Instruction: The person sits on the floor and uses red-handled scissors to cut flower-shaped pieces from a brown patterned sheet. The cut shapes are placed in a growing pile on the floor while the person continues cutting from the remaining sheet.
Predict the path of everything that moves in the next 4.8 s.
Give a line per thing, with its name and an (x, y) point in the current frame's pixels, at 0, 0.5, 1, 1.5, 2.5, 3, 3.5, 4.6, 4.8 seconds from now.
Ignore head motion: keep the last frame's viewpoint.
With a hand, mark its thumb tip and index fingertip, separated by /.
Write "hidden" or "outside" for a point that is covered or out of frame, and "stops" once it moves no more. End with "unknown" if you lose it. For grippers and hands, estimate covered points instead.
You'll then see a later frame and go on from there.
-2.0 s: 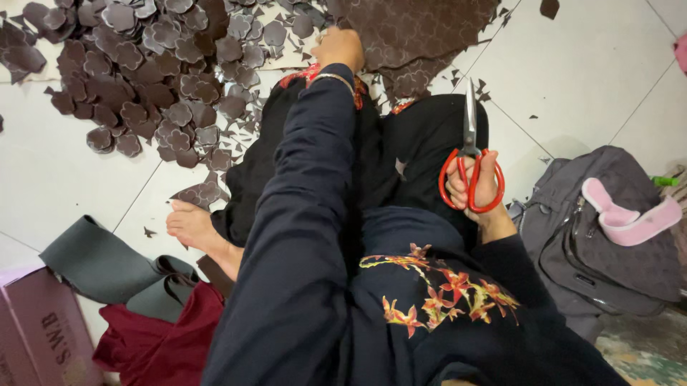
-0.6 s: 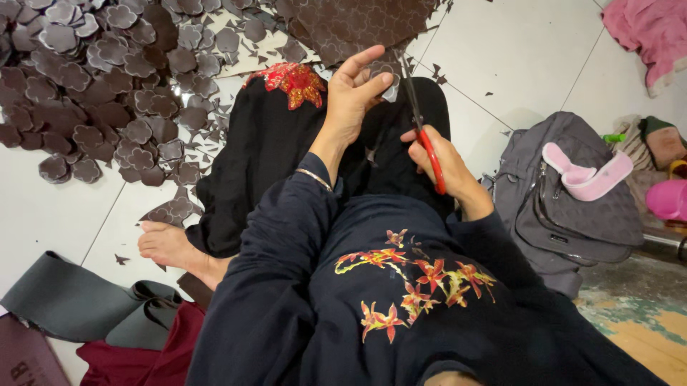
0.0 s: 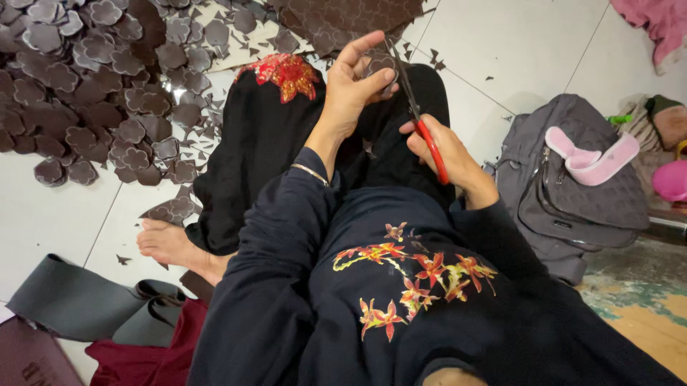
left hand: (391, 73)/(382, 37) (394, 77)/(380, 34) (394, 78)/(382, 28) (394, 79)/(381, 26) (394, 73)/(390, 68) (395, 78)/(390, 73) (395, 79)/(391, 76) (394, 77)/(390, 78) (390, 73)/(386, 69)
right hand: (408, 138)/(406, 133) (409, 133)/(403, 133) (417, 134)/(401, 134) (421, 137)/(407, 139) (423, 137)/(412, 130) (423, 135)/(414, 135) (422, 136)/(427, 144) (419, 134)/(416, 146) (410, 131)/(416, 142)

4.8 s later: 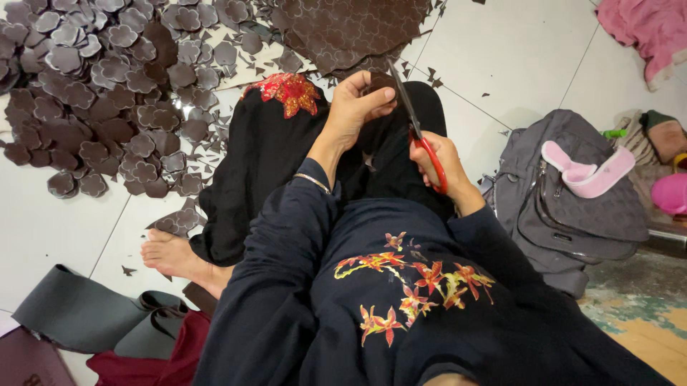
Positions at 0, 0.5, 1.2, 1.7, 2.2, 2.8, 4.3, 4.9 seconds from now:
small brown flower-shaped piece: (382, 84) (380, 77) (380, 81) (379, 81) (382, 85) (385, 97) (390, 100) (389, 103)
left hand: (389, 90)/(385, 87) (388, 87)/(387, 82) (389, 90)/(388, 91) (389, 91)/(388, 92) (389, 88)/(385, 89) (391, 95)/(385, 96) (395, 102)/(389, 104) (396, 103)/(394, 103)
right hand: (410, 146)/(415, 156) (414, 148)/(406, 147) (416, 152)/(407, 155) (419, 152)/(418, 159) (417, 151)/(414, 157) (428, 151)/(433, 162) (417, 149)/(411, 148) (421, 150)/(414, 153)

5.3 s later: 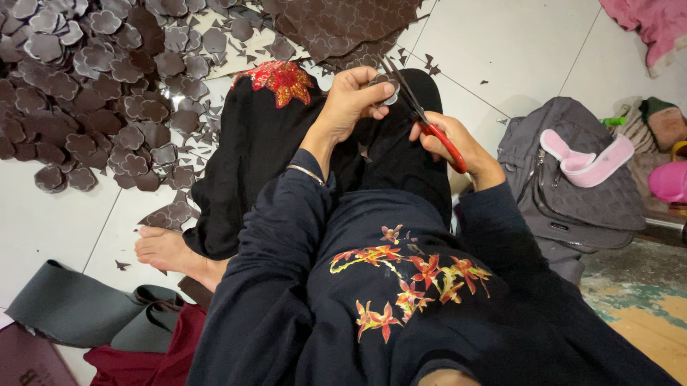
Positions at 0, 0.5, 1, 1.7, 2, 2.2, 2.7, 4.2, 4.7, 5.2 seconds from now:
small brown flower-shaped piece: (385, 89) (384, 89) (380, 83) (375, 73) (362, 53) (356, 53) (354, 51) (346, 48) stops
left hand: (390, 85)/(384, 89) (390, 90)/(385, 91) (388, 84)/(382, 87) (381, 75)/(375, 70) (365, 62)/(366, 55) (353, 58)/(362, 52) (336, 48)/(360, 48) (339, 60)/(340, 30) stops
right hand: (424, 141)/(416, 139) (432, 143)/(435, 144) (427, 141)/(424, 145) (436, 120)/(411, 142) (447, 109)/(415, 135) stops

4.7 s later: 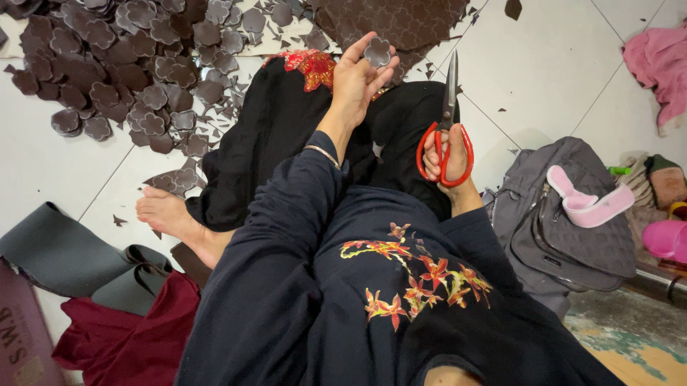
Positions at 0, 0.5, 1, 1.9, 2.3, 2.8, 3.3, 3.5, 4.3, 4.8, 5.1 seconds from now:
red-handled scissors: (447, 124) (446, 123) (445, 123) (446, 123) (444, 126) (447, 120) (496, 110) (537, 104) (461, 159) (430, 184) (427, 178)
brown flower-patterned sheet: (391, 16) (391, 16) (391, 16) (391, 16) (391, 16) (419, 19) (455, 110) (478, 108) (400, 37) (404, 44) (419, 57)
right hand: (462, 125)/(430, 147) (461, 125)/(430, 147) (461, 124)/(430, 147) (457, 125)/(429, 147) (454, 128)/(426, 150) (467, 123)/(426, 135) (457, 129)/(477, 105) (487, 134)/(502, 99) (447, 180)/(445, 167) (425, 207)/(420, 198) (422, 200)/(415, 192)

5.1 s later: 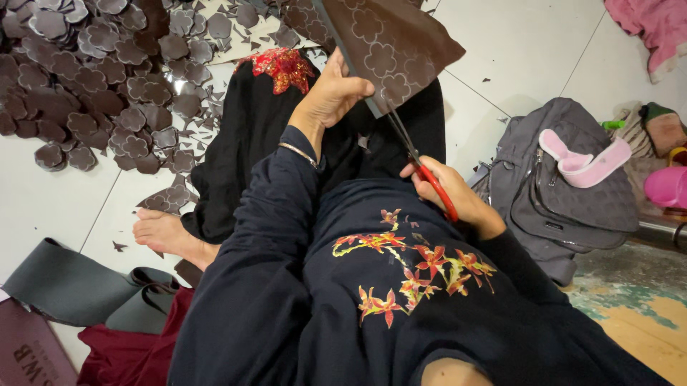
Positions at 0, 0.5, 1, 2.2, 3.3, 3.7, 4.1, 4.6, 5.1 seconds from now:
red-handled scissors: (416, 162) (411, 156) (415, 158) (412, 143) (409, 132) (408, 129) (409, 133) (397, 135) (398, 133)
brown flower-patterned sheet: (386, 43) (391, 49) (395, 52) (416, 62) (423, 74) (428, 75) (398, 50) (392, 22) (399, 41)
left hand: (368, 87)/(365, 35) (375, 101)/(371, 35) (379, 104)/(376, 39) (387, 124)/(395, 53) (382, 144)/(409, 88) (381, 144)/(409, 91) (353, 63)/(380, 57) (363, 55)/(378, 48) (362, 48)/(382, 51)
right hand: (414, 185)/(406, 177) (413, 174)/(402, 175) (420, 174)/(409, 178) (419, 157)/(397, 163) (419, 143)/(395, 153) (420, 140)/(396, 153) (411, 147)/(405, 156) (395, 144)/(394, 157) (395, 143)/(390, 155)

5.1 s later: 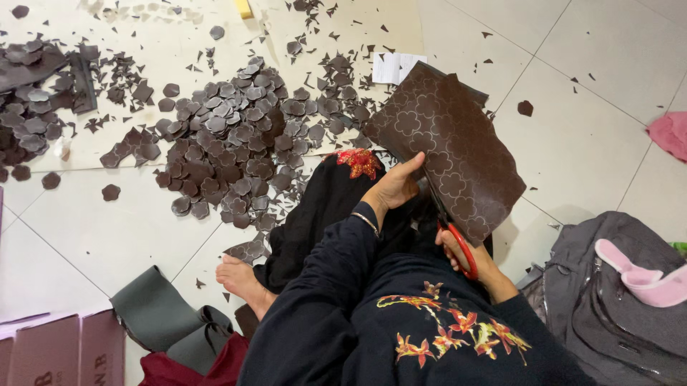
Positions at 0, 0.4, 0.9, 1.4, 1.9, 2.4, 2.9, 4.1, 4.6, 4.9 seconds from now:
red-handled scissors: (448, 223) (461, 246) (569, 205) (532, 210) (535, 192) (546, 159) (544, 166) (460, 234) (477, 232) (480, 231)
brown flower-patterned sheet: (451, 150) (427, 130) (451, 163) (470, 194) (484, 174) (476, 155) (434, 145) (382, 156) (406, 160) (407, 163)
left hand: (420, 153)/(437, 157) (397, 136)/(414, 135) (416, 149)/(431, 154) (435, 168)/(437, 173) (438, 181)/(424, 200) (430, 182)/(439, 166) (433, 171)/(433, 158) (447, 184)/(453, 181) (432, 197)/(452, 195) (437, 191)/(450, 195)
right hand: (445, 231)/(439, 243) (470, 271)/(448, 252) (554, 214)/(546, 211) (503, 223)/(511, 217) (509, 197)/(526, 188) (513, 154)/(535, 130) (520, 167)/(523, 166) (452, 257)/(443, 244) (476, 247)/(454, 242) (480, 252)/(454, 240)

